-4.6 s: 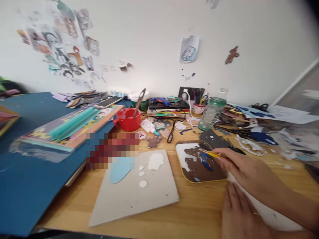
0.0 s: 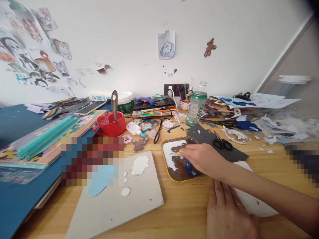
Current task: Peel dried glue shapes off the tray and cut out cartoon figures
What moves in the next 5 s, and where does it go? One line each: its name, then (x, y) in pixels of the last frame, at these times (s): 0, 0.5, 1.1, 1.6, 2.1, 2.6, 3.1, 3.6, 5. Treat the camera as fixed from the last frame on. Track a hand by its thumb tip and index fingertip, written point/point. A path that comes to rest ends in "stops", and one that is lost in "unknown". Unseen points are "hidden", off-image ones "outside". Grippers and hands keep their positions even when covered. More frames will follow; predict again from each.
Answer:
yellow tweezers: hidden (192, 156) (273, 201) (281, 212) (275, 213) (279, 209) (280, 211) (276, 211) hidden
small gray dried glue dot: hidden hidden (249, 192) (250, 201) (249, 202) (250, 199) (251, 199) (249, 200) hidden
left hand: (258, 208)/(232, 184) (257, 210)/(230, 183) (243, 210)/(232, 186) (245, 213)/(233, 187) stops
right hand: (186, 153)/(180, 156) (198, 152)/(197, 163) (293, 208)/(270, 203) (305, 222)/(275, 212) (301, 223)/(272, 213) (300, 218)/(275, 208) (303, 221)/(277, 209) (301, 224)/(273, 210) unknown

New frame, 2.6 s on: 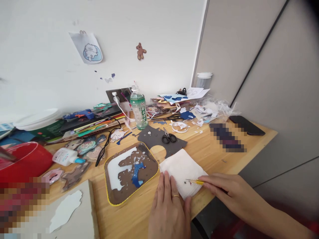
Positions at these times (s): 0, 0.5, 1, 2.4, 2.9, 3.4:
yellow tweezers: (199, 182) (199, 183) (198, 185) hidden outside (130, 176)
small gray dried glue dot: (185, 182) (185, 182) (185, 183) hidden outside outside

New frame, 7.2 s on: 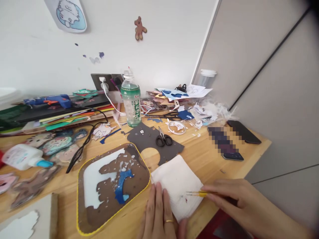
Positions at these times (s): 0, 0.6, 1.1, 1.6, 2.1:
yellow tweezers: (200, 194) (202, 199) (203, 206) stops
right hand: (210, 191)/(199, 195) (212, 200)/(198, 198) (213, 209)/(200, 206) (215, 207)/(200, 205) (219, 208)/(202, 207)

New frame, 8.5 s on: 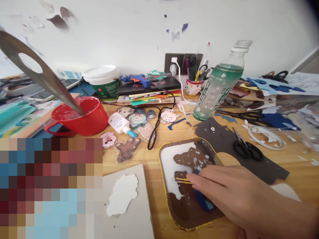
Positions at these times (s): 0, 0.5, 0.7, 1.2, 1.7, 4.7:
yellow tweezers: (185, 181) (188, 180) (207, 184) outside outside (231, 174)
right hand: (207, 184)/(190, 181) (203, 176)/(191, 182) (214, 182)/(210, 193) outside outside (254, 185)/(233, 171)

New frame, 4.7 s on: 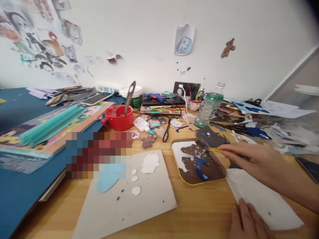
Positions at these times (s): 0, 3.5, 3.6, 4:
yellow tweezers: (215, 150) (211, 166) (227, 166) (308, 218)
right hand: (226, 153)/(217, 149) (213, 163)/(209, 168) (232, 165)/(227, 169) (315, 218)/(301, 221)

